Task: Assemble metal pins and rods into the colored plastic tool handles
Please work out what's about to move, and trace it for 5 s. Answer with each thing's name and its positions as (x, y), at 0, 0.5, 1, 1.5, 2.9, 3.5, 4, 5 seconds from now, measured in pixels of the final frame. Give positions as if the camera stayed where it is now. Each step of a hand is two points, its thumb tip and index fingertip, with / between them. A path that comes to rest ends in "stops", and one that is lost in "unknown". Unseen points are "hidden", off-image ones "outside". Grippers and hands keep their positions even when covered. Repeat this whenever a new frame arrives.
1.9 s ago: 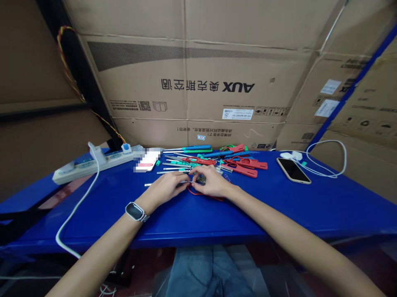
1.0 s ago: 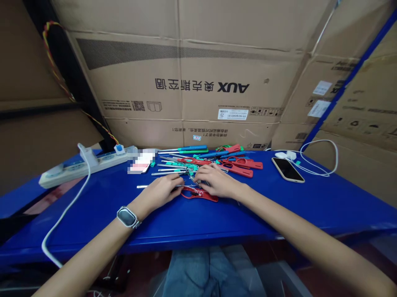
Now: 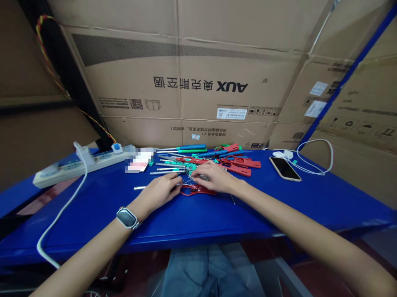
small metal pin insert: (192, 177) (194, 179) (200, 184) (200, 180) (199, 186) (199, 185) (199, 188) (198, 189)
left hand: (181, 186)/(180, 188) (181, 186)/(180, 189) (181, 186)/(179, 188) (181, 185)/(180, 188) (198, 190)/(195, 190) (200, 186)/(198, 191) (196, 197)/(197, 189) (196, 196)/(198, 192)
right hand: (194, 181)/(192, 181) (193, 187)/(193, 178) (203, 190)/(201, 187) (203, 180)/(194, 173) (204, 190)/(199, 185) (203, 189)/(199, 187) (204, 191)/(200, 190) (206, 191)/(198, 192)

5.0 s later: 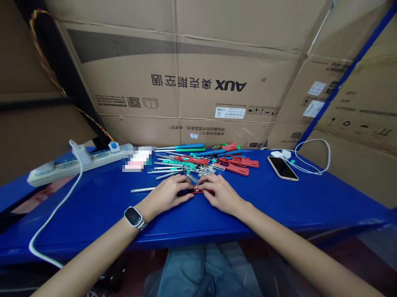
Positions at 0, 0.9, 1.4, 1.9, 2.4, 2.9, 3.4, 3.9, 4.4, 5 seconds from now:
left hand: (194, 195)/(196, 191) (194, 196)/(197, 193) (187, 195)/(192, 189) (186, 189)/(187, 186) (184, 185)/(185, 190) (179, 189)/(185, 191) (180, 190)/(184, 191) (178, 189)/(181, 192) (172, 190)/(178, 189) (176, 187)/(179, 191)
right hand: (203, 190)/(195, 191) (204, 193)/(196, 191) (203, 192)/(198, 190) (193, 183)/(190, 186) (191, 185)/(188, 188) (195, 185)/(192, 189) (193, 185)/(192, 188) (194, 184)/(192, 188) stops

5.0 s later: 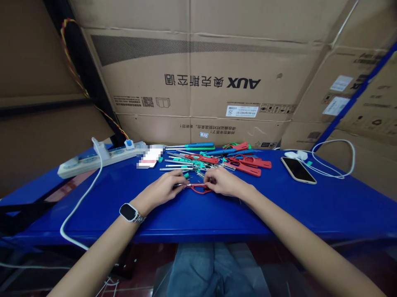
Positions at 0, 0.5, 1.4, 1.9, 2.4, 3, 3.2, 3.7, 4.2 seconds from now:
left hand: (187, 184)/(190, 188) (191, 189)/(190, 190) (190, 189)/(189, 185) (184, 178)/(186, 179) (187, 159)/(188, 161) (173, 160)/(178, 162) (171, 160)/(177, 161) (189, 164)/(191, 166) (193, 165)/(195, 167)
right hand: (208, 183)/(205, 187) (207, 184)/(205, 187) (203, 160)/(201, 155) (202, 164)/(201, 162) (200, 166)/(198, 167) (197, 160)/(190, 163) (190, 159)/(184, 161) (213, 164)/(206, 168) (206, 165)/(207, 168)

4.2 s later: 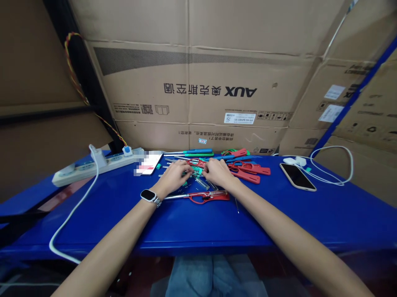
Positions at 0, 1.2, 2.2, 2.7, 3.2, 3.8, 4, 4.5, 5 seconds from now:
green plastic trigger piece: hidden (197, 169) (197, 174) (200, 183) (199, 196) (202, 197) (202, 196) (205, 195) (204, 194)
left hand: (191, 172)/(193, 174) (197, 172)/(195, 172) (198, 180)/(195, 180) (198, 184)/(202, 181) (196, 193)/(201, 193) (200, 194)/(203, 194) (200, 194)/(201, 194) (198, 198)/(200, 195) (199, 201)/(199, 204)
right hand: (204, 171)/(206, 175) (200, 172)/(203, 175) (197, 175)/(197, 177) (201, 182)/(198, 181) (209, 195)/(207, 193) (208, 194)/(207, 195) (208, 194)/(207, 196) (203, 196)/(202, 194) (206, 195)/(202, 195)

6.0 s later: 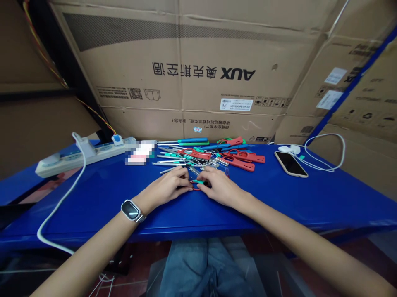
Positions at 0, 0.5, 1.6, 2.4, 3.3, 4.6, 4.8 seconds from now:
red lighter handle with long metal rod: (196, 186) (197, 186) (200, 187) (206, 184) (202, 184) stops
red plastic handle cover: (200, 155) (200, 155) (200, 155) (198, 155) (209, 165) (204, 183) (205, 183)
left hand: (192, 188)/(193, 190) (192, 188)/(194, 189) (196, 191)/(200, 190) (206, 190)/(211, 183) (183, 166)/(185, 159) (200, 193)/(195, 182) (202, 191)/(197, 184)
right hand: (198, 185)/(196, 182) (198, 182)/(198, 182) (201, 183)/(201, 186) (200, 155)/(199, 153) (208, 170)/(207, 167) (210, 189)/(206, 182) (209, 188)/(206, 183)

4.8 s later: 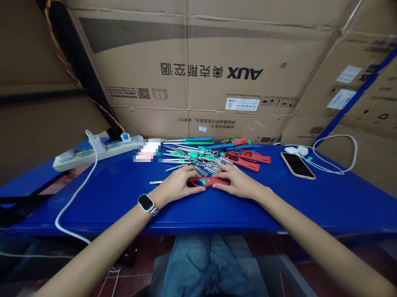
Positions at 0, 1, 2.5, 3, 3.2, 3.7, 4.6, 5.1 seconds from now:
red lighter handle with long metal rod: (205, 183) (206, 184) (204, 181) (205, 181) (202, 175) (201, 160) (171, 155) (179, 159)
green plastic trigger piece: (202, 181) (201, 182) hidden hidden hidden (198, 158) hidden hidden
red plastic handle cover: (209, 181) (210, 182) (208, 180) (209, 180) (206, 175) (203, 166) (170, 156) (178, 160)
left hand: (206, 189)/(201, 182) (205, 189)/(202, 182) (201, 184)/(200, 182) (200, 184)/(199, 180) (198, 177)/(199, 168) (201, 140)/(206, 145) (180, 156)/(181, 160) (186, 161)/(185, 165)
right hand: (213, 186)/(210, 181) (214, 186)/(213, 184) (211, 188)/(214, 181) (212, 188)/(209, 187) (213, 182)/(212, 182) (205, 174)/(206, 178) (184, 168)/(185, 167) (223, 142)/(224, 144)

